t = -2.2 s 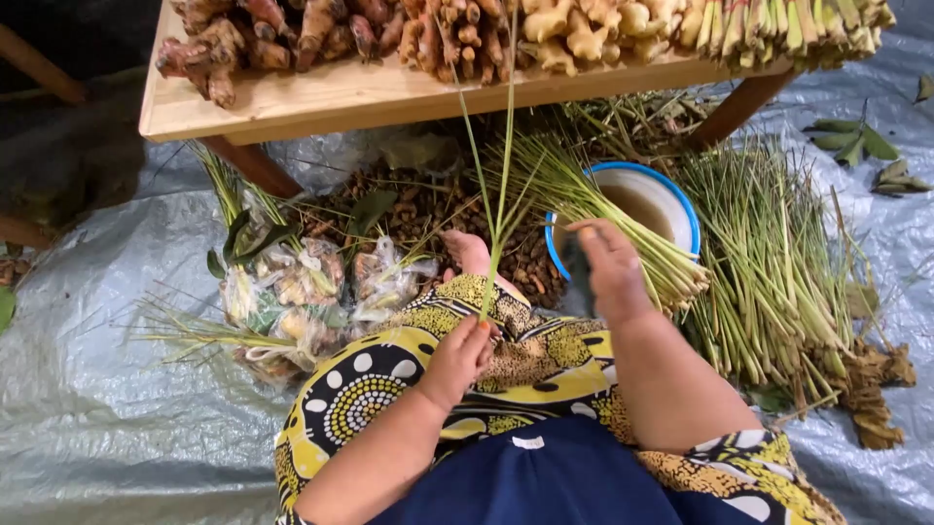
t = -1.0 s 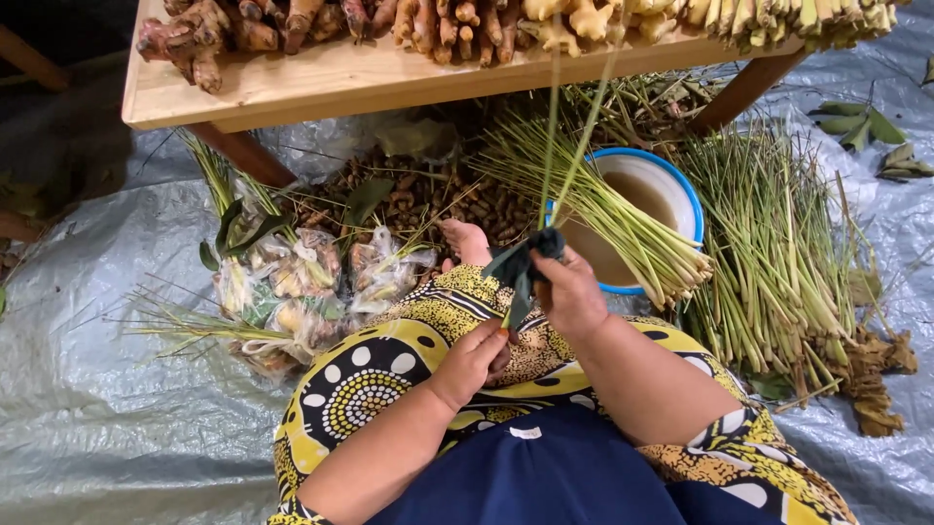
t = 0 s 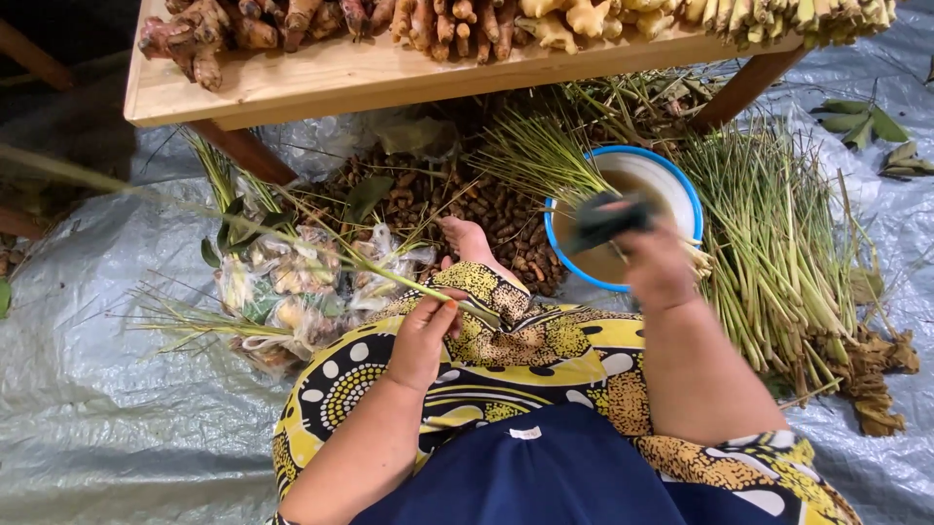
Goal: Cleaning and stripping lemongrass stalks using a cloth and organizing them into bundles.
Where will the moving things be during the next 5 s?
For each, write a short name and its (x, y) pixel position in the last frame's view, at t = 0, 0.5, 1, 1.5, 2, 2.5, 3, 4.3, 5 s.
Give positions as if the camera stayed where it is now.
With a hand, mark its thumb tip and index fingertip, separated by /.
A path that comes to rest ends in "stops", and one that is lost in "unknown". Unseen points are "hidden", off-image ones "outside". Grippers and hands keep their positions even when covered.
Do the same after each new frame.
forked green lemongrass stalk: (358, 262) (446, 256) (359, 295) (350, 286) (344, 298) (345, 297) (341, 283) (348, 279) (350, 268)
dark green cloth: (609, 220) (472, 298) (466, 325) (497, 299) (514, 266) (496, 290) (522, 302) (512, 316) (515, 286)
left hand: (453, 304)/(469, 299) (481, 328)/(485, 346) (381, 282)/(424, 281) (397, 279)/(414, 272) (386, 285)/(399, 289) (411, 293)/(430, 296) (424, 289)/(440, 296) (442, 291)/(457, 296) (437, 291)/(452, 295)
right hand: (619, 237)/(606, 223) (472, 314)/(468, 291) (473, 328)/(460, 317) (489, 294)/(487, 304) (509, 275)/(506, 251) (506, 314)/(484, 286) (515, 300)/(503, 290) (514, 316)/(499, 302) (529, 273)/(523, 272)

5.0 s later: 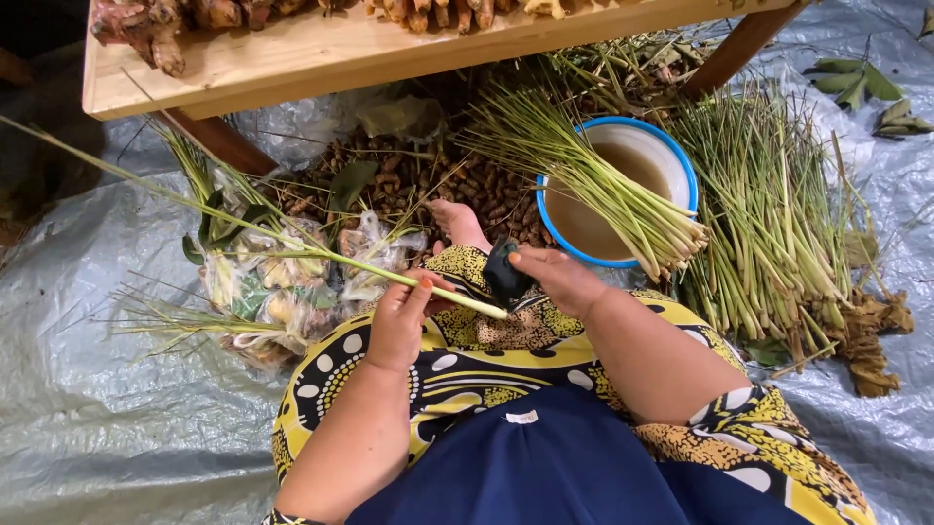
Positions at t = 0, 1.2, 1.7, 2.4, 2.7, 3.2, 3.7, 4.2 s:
forked green lemongrass stalk: (336, 258) (317, 276) (326, 269) (338, 238) (411, 214) (486, 226) (565, 314) (468, 233)
dark green cloth: (506, 271) (508, 309) (516, 272) (491, 323) (496, 266) (483, 306) (698, 168) (669, 185)
left hand: (427, 279)/(442, 282) (397, 271)/(410, 274) (421, 277)/(431, 281) (441, 282)/(466, 282) (486, 292)/(496, 300) (513, 347)/(517, 351) (501, 388)/(504, 393) (492, 334)/(501, 330)
right hand: (520, 258)/(513, 257) (500, 294)/(493, 292) (509, 250)/(499, 244) (480, 317)/(477, 303) (508, 241)/(494, 226) (482, 292)/(482, 277) (736, 160)/(724, 127) (695, 184)/(685, 177)

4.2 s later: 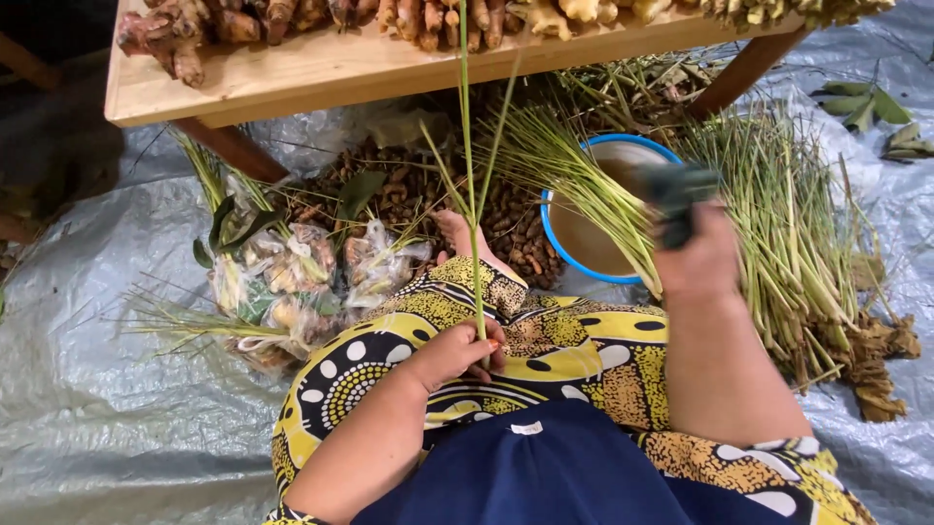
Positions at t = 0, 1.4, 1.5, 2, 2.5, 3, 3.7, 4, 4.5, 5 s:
forked green lemongrass stalk: (474, 241) (538, 223) (560, 238) (454, 210) (351, 277) (351, 277) (360, 270) (479, 256) (612, 217) hidden
dark green cloth: (676, 198) (523, 278) (549, 256) (489, 308) (491, 316) (495, 292) (515, 312) (564, 281) (684, 264) (692, 260)
left hand: (496, 342)/(505, 337) (505, 338)/(511, 340) (510, 349)/(515, 348) (480, 327)/(481, 330) (397, 284)/(424, 287) (404, 282)/(422, 285) (412, 283)/(426, 282) (444, 288)/(452, 273) (467, 297)/(481, 291) (471, 300)/(485, 296)
right hand: (702, 198)/(692, 190) (530, 266)/(527, 246) (563, 239)/(561, 224) (496, 303)/(490, 286) (490, 321)/(479, 300) (493, 298)/(483, 272) (512, 313)/(500, 295) (569, 293)/(561, 273) (677, 271)/(687, 254) (691, 266)/(717, 253)

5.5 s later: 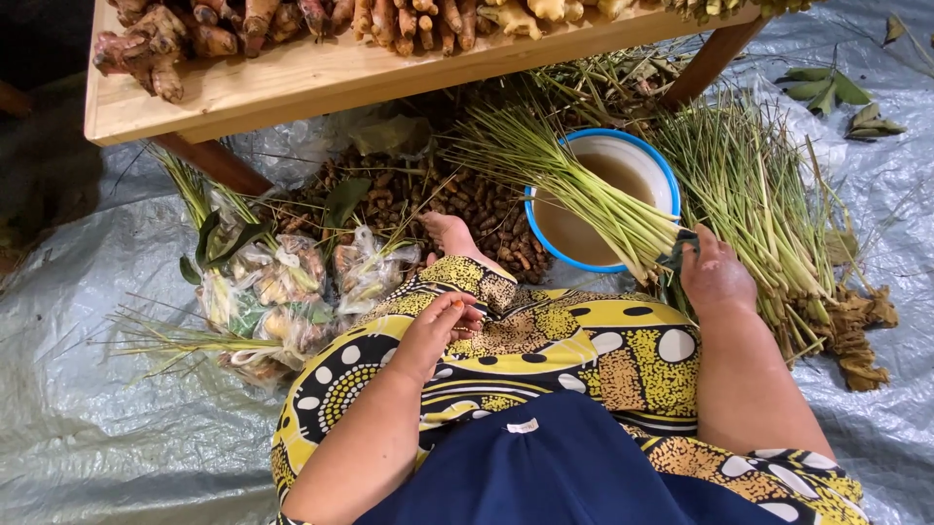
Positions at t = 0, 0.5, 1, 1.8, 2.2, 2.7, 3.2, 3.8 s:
dark green cloth: (680, 248) (704, 262) (653, 259) (472, 330) stops
left hand: (458, 302)/(473, 299) (460, 302)/(476, 300) (476, 308)/(489, 297) (468, 307)/(474, 298) (469, 306)/(476, 298) (474, 309)/(481, 300) stops
right hand: (713, 283)/(690, 248) (723, 252)/(726, 240) (681, 238)/(661, 227) (579, 252)/(578, 239) (611, 205)/(619, 196) (593, 206)/(591, 200) (600, 196)/(599, 186) (609, 209)/(603, 188)

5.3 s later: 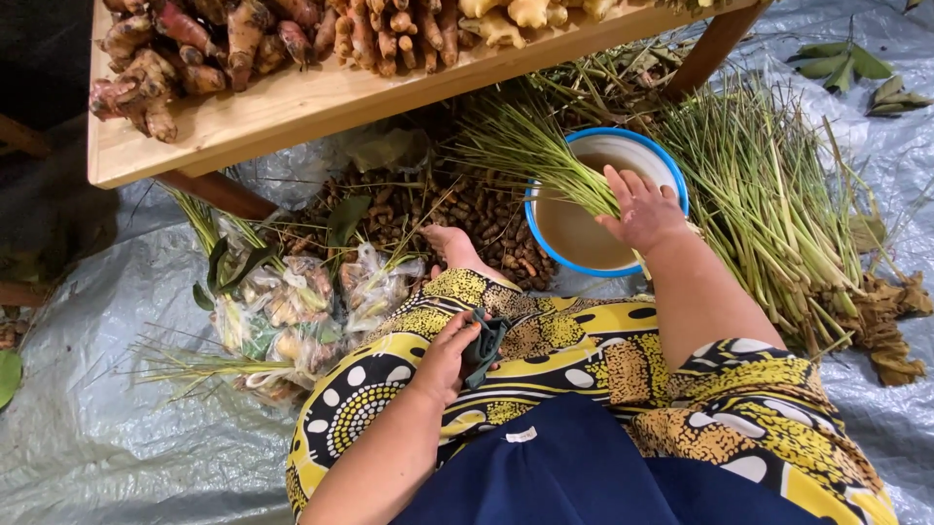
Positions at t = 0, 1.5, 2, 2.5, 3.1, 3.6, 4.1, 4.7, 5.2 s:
thick pale lemongrass stalk: hidden hidden hidden hidden hidden hidden hidden (744, 252) (801, 243)
right hand: (600, 218)/(610, 167) (689, 269)/(688, 271) (697, 276)/(685, 270) (638, 262)/(651, 256) (738, 276)/(736, 282) (744, 294)/(753, 283) (752, 317)/(774, 294) (757, 300)/(764, 291) (895, 270)/(891, 264)

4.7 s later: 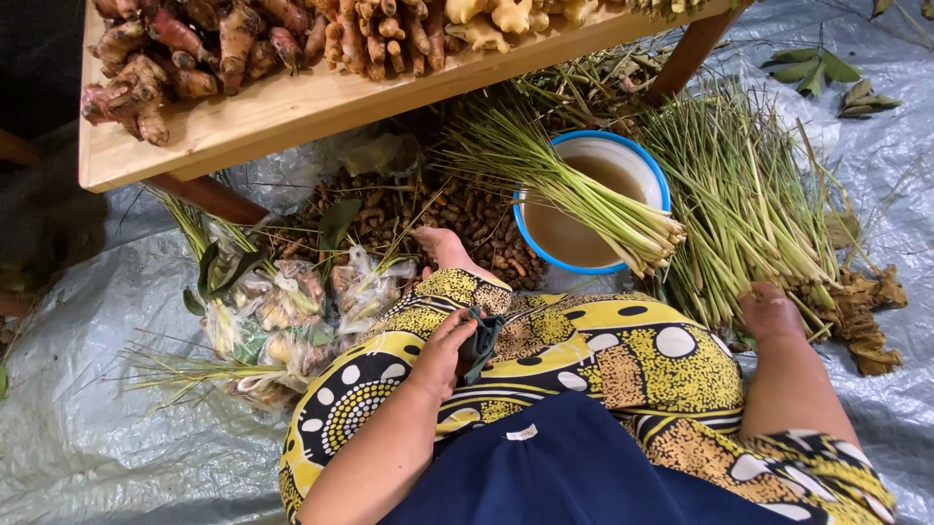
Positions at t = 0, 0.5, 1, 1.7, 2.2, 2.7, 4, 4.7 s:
dark green cloth: (479, 341) (477, 336) (472, 353) (444, 352) (449, 350) (424, 351) (437, 356) (449, 359)
thick pale lemongrass stalk: (730, 248) (784, 238) (863, 129) (339, 258) (366, 245) (333, 264) (338, 280) (349, 280)
left hand: (474, 324)/(483, 315) (473, 317)/(482, 307) (461, 306)/(479, 330) (441, 305)/(449, 300) (450, 307)/(456, 300) (423, 306)/(424, 326) (429, 307)/(444, 290) (441, 307)/(459, 292)
right hand: (744, 294)/(750, 286) (874, 262)/(869, 256) outside (480, 317)/(471, 304) (481, 331)/(466, 305) (482, 305)/(470, 304) (463, 326)/(455, 316) (489, 288)/(485, 293)

